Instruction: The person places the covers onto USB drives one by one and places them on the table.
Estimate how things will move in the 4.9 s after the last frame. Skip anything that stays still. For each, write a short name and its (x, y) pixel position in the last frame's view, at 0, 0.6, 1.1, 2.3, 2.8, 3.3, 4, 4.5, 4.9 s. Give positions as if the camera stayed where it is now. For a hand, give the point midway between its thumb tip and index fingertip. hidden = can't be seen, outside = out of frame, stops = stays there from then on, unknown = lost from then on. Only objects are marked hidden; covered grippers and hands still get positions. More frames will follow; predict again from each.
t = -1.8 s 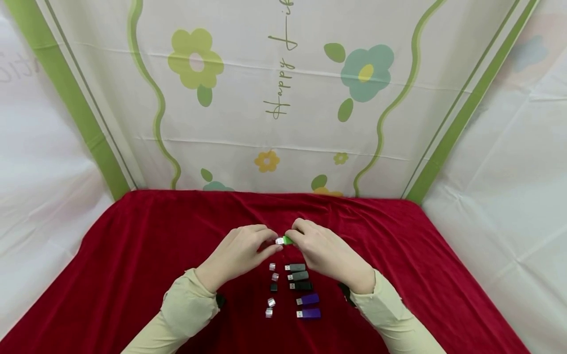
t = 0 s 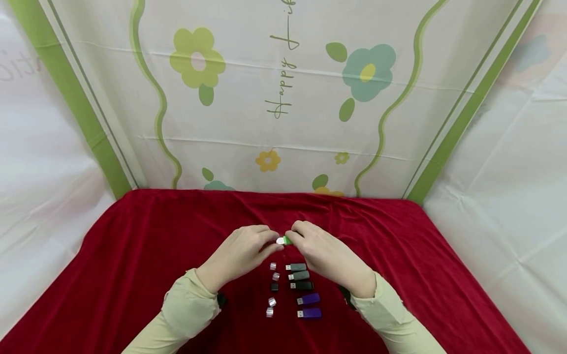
green USB drive: (286, 240) (287, 240) (287, 241) (288, 246) (288, 246) (294, 244) (297, 243) (293, 248) (292, 251)
clear USB cap: (280, 241) (281, 240) (281, 241) (281, 246) (282, 246) (288, 245) (292, 243) (287, 248) (287, 251)
left hand: (279, 248) (280, 250) (281, 251) (279, 257) (277, 256) (275, 256) (273, 262) stops
right hand: (300, 244) (300, 244) (303, 246) (294, 252) (295, 251) (303, 250) (303, 248) (297, 252) (296, 256)

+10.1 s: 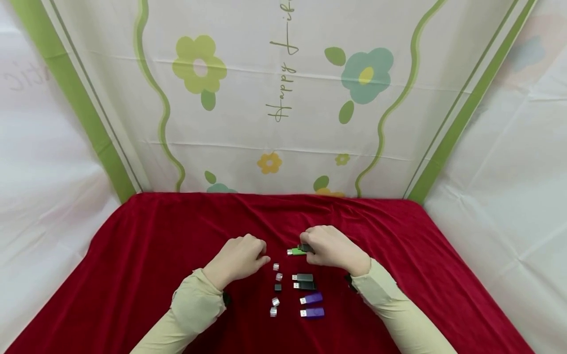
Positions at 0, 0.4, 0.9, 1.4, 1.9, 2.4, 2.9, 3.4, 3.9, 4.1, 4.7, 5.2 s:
clear USB cap: (276, 266) (276, 266) (276, 266) (276, 266) (276, 266) (277, 266) (278, 265) (277, 261) (269, 244) (273, 239) (274, 242) (280, 245)
left hand: (265, 263) (267, 261) (270, 263) (273, 268) (275, 270) (278, 271) (277, 270) (274, 265) (273, 252) (276, 245) (278, 249) (283, 252)

